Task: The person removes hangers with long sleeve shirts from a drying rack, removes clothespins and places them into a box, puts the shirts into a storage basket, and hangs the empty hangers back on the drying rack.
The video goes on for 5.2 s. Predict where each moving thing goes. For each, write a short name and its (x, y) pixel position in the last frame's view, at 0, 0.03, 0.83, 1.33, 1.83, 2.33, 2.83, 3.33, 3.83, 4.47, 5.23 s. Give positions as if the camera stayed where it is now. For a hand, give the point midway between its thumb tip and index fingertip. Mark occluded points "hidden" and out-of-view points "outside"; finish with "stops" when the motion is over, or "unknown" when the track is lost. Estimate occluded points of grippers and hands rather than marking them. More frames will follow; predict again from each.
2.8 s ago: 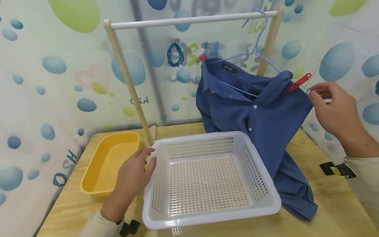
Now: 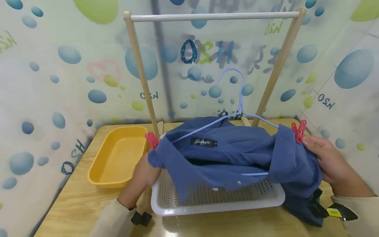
blue long sleeve shirt: (243, 158) (242, 161) (241, 165) (237, 165) (232, 170) (231, 174) stops
light blue wire hanger: (240, 117) (240, 118) (227, 121) (221, 125) (216, 133) (214, 138) (215, 136) (216, 133) (216, 132) (216, 131) (214, 135)
red clothespin: (152, 140) (150, 147) (157, 144) (162, 143) (163, 148) (164, 161) (160, 155) (156, 153) (153, 152) (150, 148) (133, 140)
red clothespin: (299, 131) (299, 132) (282, 131) (272, 133) (258, 139) stops
left hand: (158, 149) (158, 149) (152, 143) (160, 143) (162, 148) (160, 154) (154, 151) (147, 148) (144, 146) (139, 145) (123, 137)
right hand: (297, 139) (297, 141) (280, 140) (268, 142) (253, 144) (253, 151) (255, 151) (254, 149) (252, 147) (253, 150) (256, 152)

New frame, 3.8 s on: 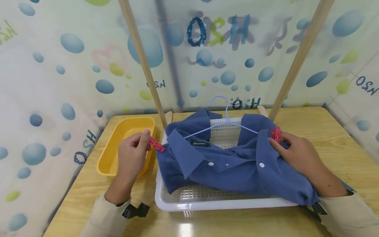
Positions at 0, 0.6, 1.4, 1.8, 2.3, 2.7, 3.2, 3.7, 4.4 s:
red clothespin: (156, 145) (153, 141) (136, 133) (131, 137) (133, 152) (134, 151) (133, 153) (133, 159) hidden
left hand: (148, 139) (143, 138) (125, 129) (124, 132) (134, 152) (133, 157) (132, 160) (132, 155) (171, 124)
right hand: (269, 140) (269, 145) stops

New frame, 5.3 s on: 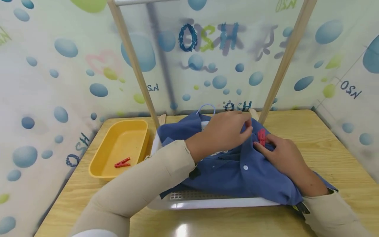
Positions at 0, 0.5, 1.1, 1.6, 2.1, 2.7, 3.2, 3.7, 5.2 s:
blue long sleeve shirt: (236, 170) (236, 170) (235, 171) (235, 171) (235, 171) (235, 171) (235, 171) (231, 171) (226, 171)
light blue wire hanger: (208, 107) (211, 125) (210, 126) (210, 127) (210, 129) (210, 129) (210, 128) (233, 136) (211, 133)
red clothespin: (262, 137) (260, 137) (258, 139) (258, 139) (257, 138) (256, 136) (257, 125) (239, 109) (117, 155)
left hand: (247, 129) (254, 131) (255, 131) (255, 132) (255, 132) (255, 130) (257, 126) (238, 112) (120, 152)

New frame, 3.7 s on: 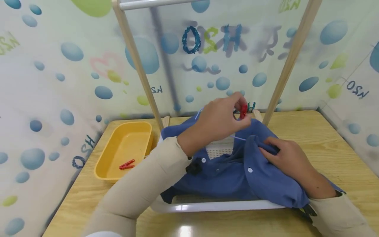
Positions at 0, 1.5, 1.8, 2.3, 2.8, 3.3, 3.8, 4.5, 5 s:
light blue wire hanger: (237, 138) (215, 134) stops
red clothespin: (243, 111) (122, 157) (127, 158) stops
left hand: (243, 113) (124, 154) (127, 156) (127, 153) (148, 132) (169, 130) (173, 131) stops

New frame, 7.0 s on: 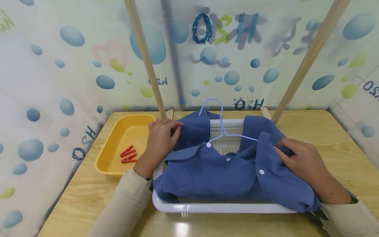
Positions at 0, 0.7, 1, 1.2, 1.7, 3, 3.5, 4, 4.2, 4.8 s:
light blue wire hanger: (224, 135) (223, 136) (223, 135) (223, 135) (224, 132) (229, 128) stops
left hand: (178, 127) (194, 149) (193, 158) (190, 163) (190, 157) (184, 157) (188, 163) (186, 151) (186, 153) (179, 151)
right hand: (272, 149) (273, 149) (275, 150) (273, 150) (275, 150) (281, 147) (286, 144) stops

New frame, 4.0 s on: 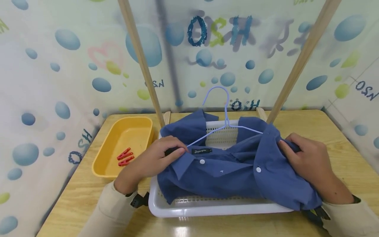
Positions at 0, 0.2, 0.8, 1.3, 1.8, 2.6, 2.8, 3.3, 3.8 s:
left hand: (182, 153) (183, 155) (176, 153) (180, 156) (180, 158) (180, 157) (180, 157) (177, 157) (176, 158)
right hand: (281, 144) (281, 145) (283, 143) (284, 143) (285, 143) (285, 143) (286, 143) (288, 143) (289, 143)

